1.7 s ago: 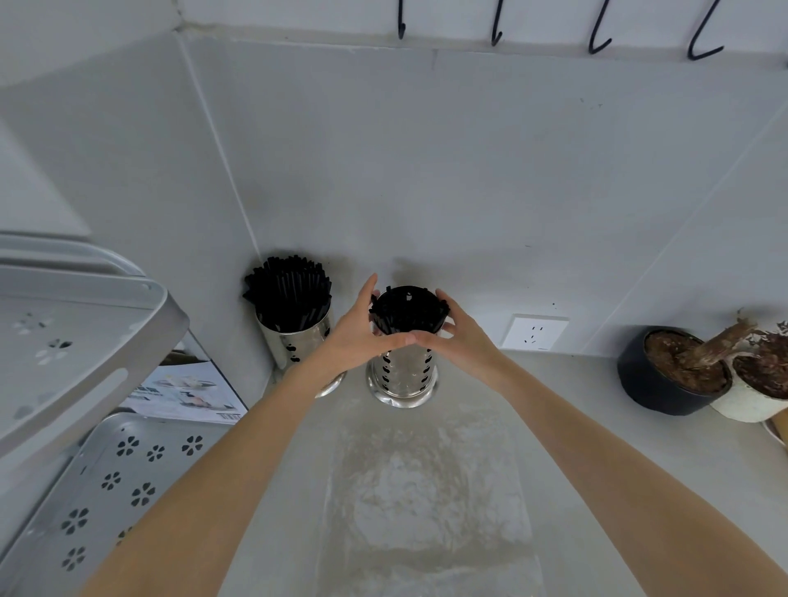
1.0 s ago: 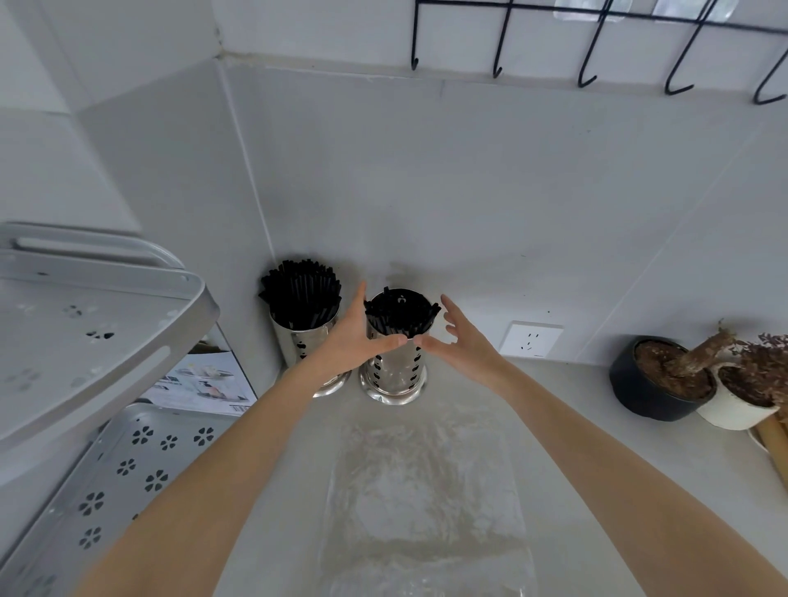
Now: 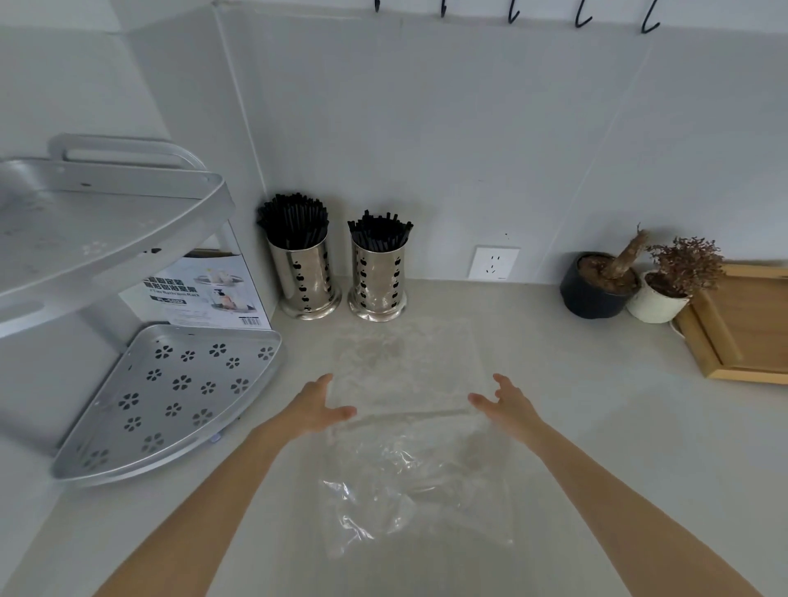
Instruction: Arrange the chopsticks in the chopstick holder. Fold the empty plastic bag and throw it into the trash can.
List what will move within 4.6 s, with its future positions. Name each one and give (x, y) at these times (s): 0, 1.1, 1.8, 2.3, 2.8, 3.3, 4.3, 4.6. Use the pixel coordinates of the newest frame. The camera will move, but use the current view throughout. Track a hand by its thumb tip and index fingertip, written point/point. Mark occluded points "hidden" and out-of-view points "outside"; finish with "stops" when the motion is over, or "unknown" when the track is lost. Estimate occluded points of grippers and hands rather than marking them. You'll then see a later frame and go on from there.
clear plastic bag: (412, 431) (410, 419) (418, 363) (413, 368) (408, 413) (408, 427) (409, 428) (406, 406)
left hand: (356, 411)/(327, 374) (326, 398)/(330, 389) (328, 347)/(328, 350) (322, 389)/(321, 398) (320, 435)/(318, 413) (312, 414)/(322, 388) (355, 428)/(349, 407) (345, 399)/(336, 371)
right hand: (470, 396)/(495, 377) (491, 386)/(488, 388) (521, 342)/(518, 355) (488, 417)/(501, 397) (492, 447)/(497, 443) (478, 389)/(488, 377) (452, 411)/(455, 415) (456, 386)/(473, 375)

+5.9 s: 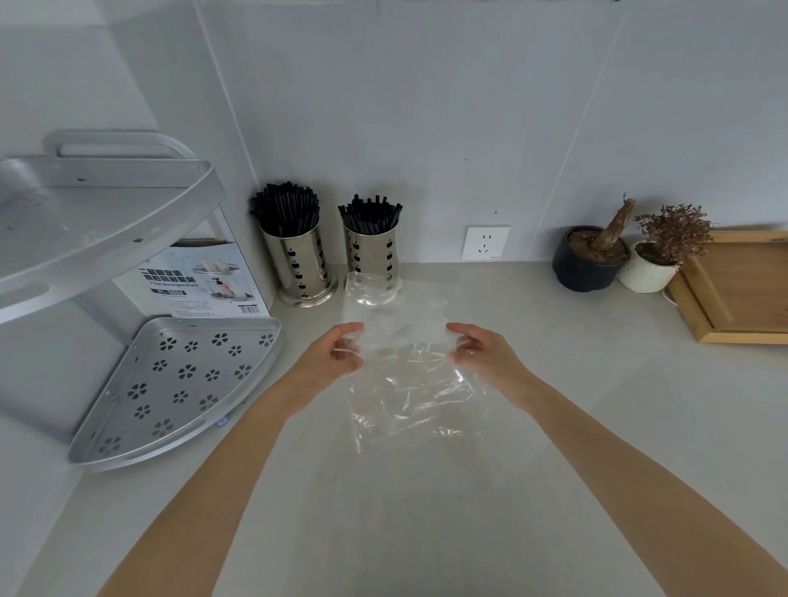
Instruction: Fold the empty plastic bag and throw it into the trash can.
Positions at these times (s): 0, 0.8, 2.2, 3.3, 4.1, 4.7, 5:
clear plastic bag: (404, 363) (405, 372) (367, 379) outside outside outside outside
left hand: (364, 361)/(367, 326) (350, 341)/(348, 338) (325, 371)/(323, 355) outside outside outside outside
right hand: (452, 356)/(444, 326) (446, 350)/(448, 344) (412, 391)/(409, 375) (258, 573)/(263, 538) outside outside outside

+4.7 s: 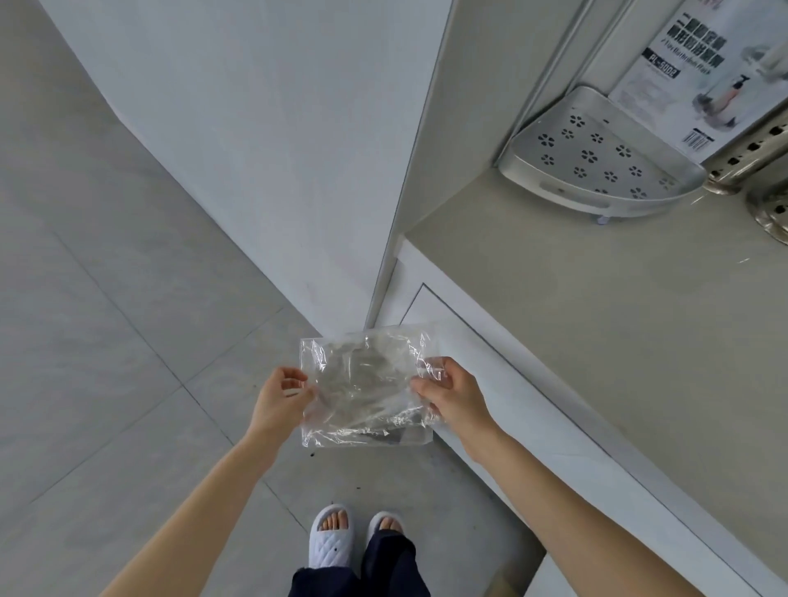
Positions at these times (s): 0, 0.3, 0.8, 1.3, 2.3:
clear plastic bag: (368, 388) (380, 386) (382, 377) (369, 380) (356, 380)
left hand: (314, 389)/(311, 378) (337, 394)/(337, 377) (369, 393)/(364, 378) (368, 393)/(368, 385) (354, 391)/(350, 383)
right hand: (411, 379)/(415, 369) (411, 377)/(417, 369) (403, 371)/(400, 362) (384, 376)/(379, 367) (366, 397)/(369, 363)

